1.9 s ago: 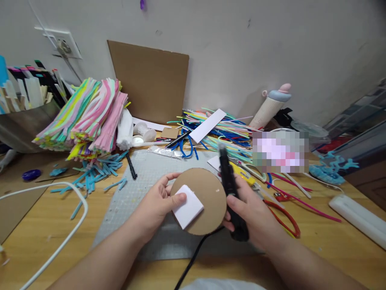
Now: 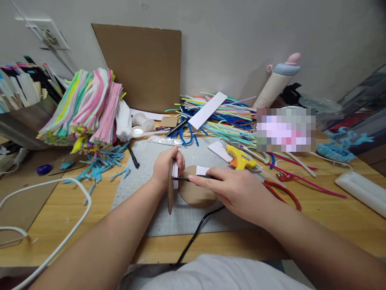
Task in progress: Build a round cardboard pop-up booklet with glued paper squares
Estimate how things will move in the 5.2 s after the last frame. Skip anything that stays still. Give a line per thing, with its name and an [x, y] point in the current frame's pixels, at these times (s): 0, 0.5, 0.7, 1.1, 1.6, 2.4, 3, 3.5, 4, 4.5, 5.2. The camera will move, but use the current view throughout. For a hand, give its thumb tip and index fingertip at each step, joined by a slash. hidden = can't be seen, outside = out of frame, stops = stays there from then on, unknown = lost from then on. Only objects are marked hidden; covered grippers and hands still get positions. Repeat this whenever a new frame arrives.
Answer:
black utility knife: [199, 179] [196, 181] [197, 180] [198, 180] [199, 184] [198, 180] [198, 181] [196, 185] [195, 184] [196, 184] [194, 188]
right hand: [216, 185]/[190, 179] [214, 188]/[186, 182] [213, 187]/[186, 181] [214, 186]/[186, 181] [213, 189]/[187, 185] [213, 189]/[186, 183] [208, 190]/[185, 183] [207, 191]/[184, 185] [209, 193]/[185, 184] [210, 193]/[183, 185] [207, 192]/[184, 186]

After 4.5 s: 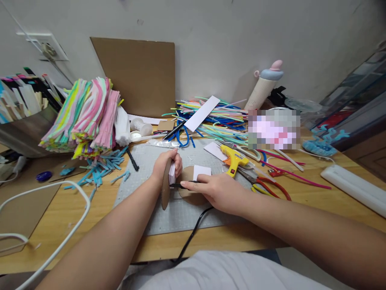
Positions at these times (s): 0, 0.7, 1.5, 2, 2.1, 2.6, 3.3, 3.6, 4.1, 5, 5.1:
cardboard disc with attached white paper stack: [166, 184] [167, 185] [146, 182] [181, 162] [185, 160] [187, 161] [188, 165] [187, 160] [187, 159] [194, 196] [193, 192]
black utility knife: [193, 183] [191, 186] [200, 161] hidden hidden hidden hidden hidden [191, 160] stops
left hand: [179, 146]/[176, 167] [179, 145]/[176, 167] [155, 147]/[152, 164] [155, 152]/[170, 151] [174, 151]/[179, 149] [185, 160]/[180, 151] [187, 163]/[179, 155] [194, 169]/[169, 149] [178, 156]/[168, 149] [190, 181]/[192, 174] [189, 177]/[192, 172]
right hand: [207, 190]/[182, 184] [204, 189]/[183, 185] [208, 170]/[190, 159] [191, 169]/[183, 170] [198, 161]/[190, 162] [195, 169]/[194, 160] [203, 160]/[195, 159] [196, 169]/[190, 168] [197, 169]/[190, 166] [201, 181]/[196, 174] [200, 185]/[194, 173]

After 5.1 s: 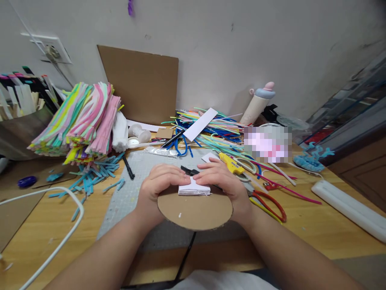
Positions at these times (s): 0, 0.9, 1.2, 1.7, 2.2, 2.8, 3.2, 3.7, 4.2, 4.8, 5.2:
cardboard disc with attached white paper stack: [195, 206] [193, 194] [186, 180] [156, 162] [173, 187] [177, 205] [188, 201] [190, 202] [190, 202] [190, 201] [188, 204]
black utility knife: [194, 172] [194, 172] [198, 175] [202, 178] [206, 165] stops
white folded paper square stack: [200, 186] [200, 186] [200, 186] [200, 186] [200, 186] [202, 166] [200, 192] [196, 195] [198, 195] [198, 194] [195, 197]
left hand: [191, 191]/[194, 186] [182, 180]/[191, 181] [170, 171]/[180, 171] [149, 170]/[156, 162] [153, 194]/[165, 190] [154, 214]/[173, 206] [179, 224]/[181, 198] [183, 207]/[183, 195] [182, 205]/[195, 190] [191, 200]/[192, 194] [193, 197]/[177, 177]
right hand: [201, 198]/[196, 186] [199, 180]/[201, 185] [206, 176]/[207, 180] [204, 186]/[201, 168] [210, 171]/[207, 162] [200, 174]/[196, 164] [206, 202]/[193, 188] [203, 200]/[195, 198] [202, 202]/[194, 199] [210, 183]/[206, 169] [211, 182]/[208, 172]

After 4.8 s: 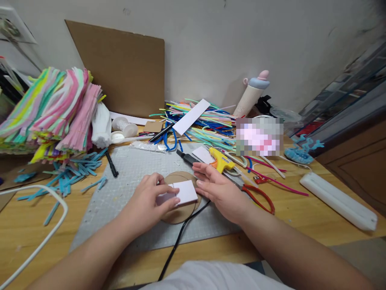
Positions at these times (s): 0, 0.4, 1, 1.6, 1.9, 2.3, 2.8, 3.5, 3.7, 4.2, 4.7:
cardboard disc with attached white paper stack: [176, 200] [175, 202] [173, 196] [181, 177] [180, 178] [180, 179] [179, 182] [179, 188] [171, 204] [163, 193] [166, 193]
white folded paper square stack: [185, 192] [183, 194] [179, 188] [186, 173] [187, 175] [188, 176] [191, 181] [188, 186] [179, 189] [174, 186] [176, 185]
left hand: [177, 199]/[179, 192] [180, 195]/[165, 174] [180, 190]/[163, 182] [172, 176]/[174, 169] [176, 178]/[175, 176] [179, 182]/[177, 176] [182, 190]/[181, 185] [183, 193]/[178, 187] [175, 190]/[168, 176] [162, 199]/[165, 182] [177, 194]/[179, 187]
right hand: [196, 181]/[193, 166] [196, 180]/[194, 168] [185, 189]/[183, 176] [191, 179]/[191, 168] [197, 170]/[192, 168] [197, 171]/[191, 170] [196, 176]/[186, 175] [190, 178]/[184, 181] [180, 183]/[178, 187] [190, 181]/[189, 178] [215, 166]/[212, 169]

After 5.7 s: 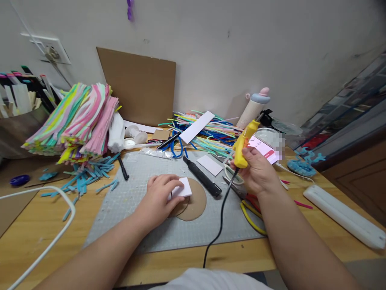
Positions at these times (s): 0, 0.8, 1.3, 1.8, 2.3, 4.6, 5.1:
white folded paper square stack: [182, 188] [178, 175] [177, 177] [180, 179] [177, 175] [170, 169] [168, 167]
yellow hot glue gun: [244, 145] [231, 155] [216, 177] [216, 179] [221, 176] [216, 177] [223, 164]
left hand: [183, 197]/[185, 190] [170, 172]/[180, 170] [171, 173]/[179, 168] [174, 179]/[182, 169] [170, 173]/[179, 167] [166, 169]/[170, 161] [165, 168]/[167, 159]
right hand: [240, 146]/[241, 151] [225, 170]/[219, 162] [213, 185]/[203, 185] [210, 183]/[211, 196] [213, 177]/[218, 192] [209, 179]/[214, 191] [221, 164]/[219, 168]

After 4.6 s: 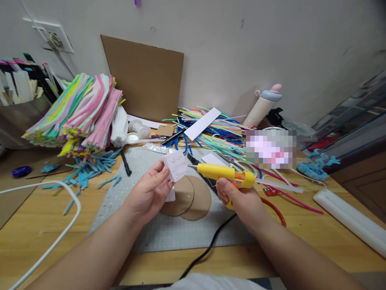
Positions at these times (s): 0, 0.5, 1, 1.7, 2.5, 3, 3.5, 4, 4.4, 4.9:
white folded paper square stack: [176, 166] [174, 164] [175, 168] [187, 187] [185, 187] [184, 189] stops
yellow hot glue gun: [227, 176] [233, 163] [230, 168] stops
left hand: [172, 166]/[176, 158] [171, 165]/[173, 155] [169, 165]/[175, 160] [189, 198]/[186, 178] [169, 202]/[170, 186] stops
right hand: [217, 178]/[221, 192] [229, 163]/[226, 167] [240, 164]/[246, 175] [197, 197]/[192, 182] [193, 195]/[186, 187] [193, 197]/[186, 190] [194, 197]/[183, 190] [194, 198]/[183, 192] [186, 200]/[182, 196] [186, 199]/[183, 198]

